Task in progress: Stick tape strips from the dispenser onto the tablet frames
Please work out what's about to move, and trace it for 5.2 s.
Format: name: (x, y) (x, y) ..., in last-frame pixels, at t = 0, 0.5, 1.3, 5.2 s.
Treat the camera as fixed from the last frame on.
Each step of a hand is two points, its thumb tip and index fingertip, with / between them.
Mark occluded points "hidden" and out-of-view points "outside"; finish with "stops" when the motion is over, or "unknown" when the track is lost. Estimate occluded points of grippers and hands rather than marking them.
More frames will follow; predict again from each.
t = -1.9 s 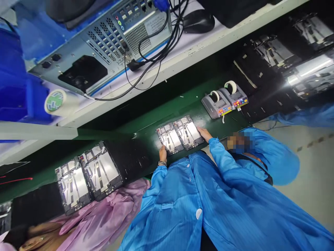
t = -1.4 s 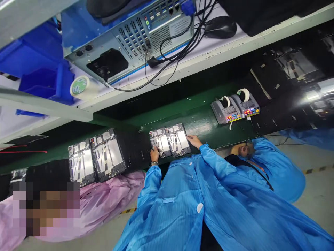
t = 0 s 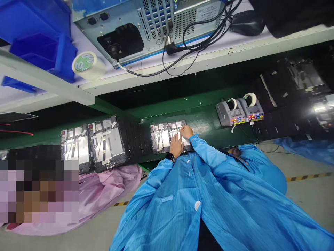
right hand: (181, 130)/(181, 131) (181, 130)/(181, 130) (176, 130)/(182, 129) (206, 130)/(206, 130)

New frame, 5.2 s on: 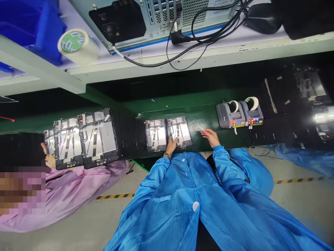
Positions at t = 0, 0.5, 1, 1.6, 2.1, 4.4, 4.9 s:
right hand: (204, 131)/(204, 131) (180, 129)/(181, 129) (177, 127)/(176, 127) stops

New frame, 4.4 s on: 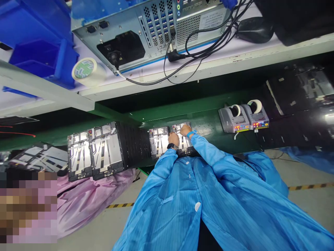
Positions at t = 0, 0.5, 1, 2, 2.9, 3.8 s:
left hand: (175, 135)/(175, 134) (180, 139)/(178, 132) (187, 145)/(186, 137) (183, 142)/(179, 134) (186, 142)/(183, 134) (184, 143)/(182, 134)

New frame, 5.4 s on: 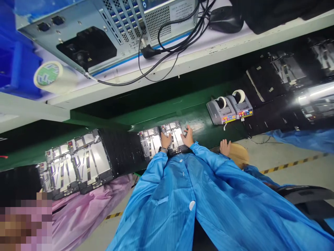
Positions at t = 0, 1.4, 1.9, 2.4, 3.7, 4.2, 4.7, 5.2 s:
small pale tape strip: (186, 129) (187, 114) (179, 113) (177, 113) (176, 117) stops
left hand: (170, 134)/(162, 131) (179, 126)/(173, 122) (177, 126)/(173, 122) stops
right hand: (182, 135)/(187, 125) (183, 124)/(187, 115) (179, 126)/(179, 113) (179, 126)/(178, 113) (181, 126)/(177, 117) (180, 126)/(176, 118) (179, 127)/(176, 117) (177, 127)/(175, 116)

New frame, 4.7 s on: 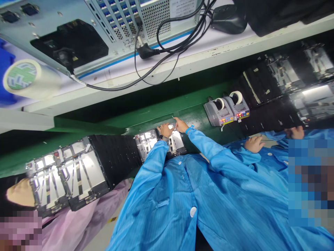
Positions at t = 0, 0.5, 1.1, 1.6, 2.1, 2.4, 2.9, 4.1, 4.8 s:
tablet frame with silver interior: (172, 139) (172, 140) (172, 140) (172, 140) (182, 138) stops
left hand: (174, 127)/(170, 124) (174, 127)/(170, 124) (174, 128)/(170, 125) (168, 138)/(160, 133) (178, 143)/(174, 138) (175, 136)/(172, 132) (174, 133)/(172, 131) (174, 132)/(170, 130) (173, 132)/(169, 130)
right hand: (177, 128)/(173, 118) (175, 128)/(173, 117) (176, 130)/(177, 118) (178, 131)/(182, 123) (188, 138)/(192, 130) (187, 137)/(190, 127) (176, 130)/(171, 125) (177, 136)/(175, 132) (174, 137)/(172, 128)

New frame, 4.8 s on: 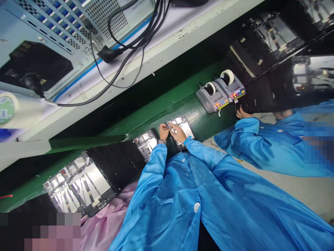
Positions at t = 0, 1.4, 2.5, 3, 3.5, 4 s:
right hand: (171, 133)/(168, 124) (173, 132)/(171, 127) (174, 129)/(171, 128) (237, 128)/(224, 122) (175, 127)/(171, 127) (174, 131)/(170, 126)

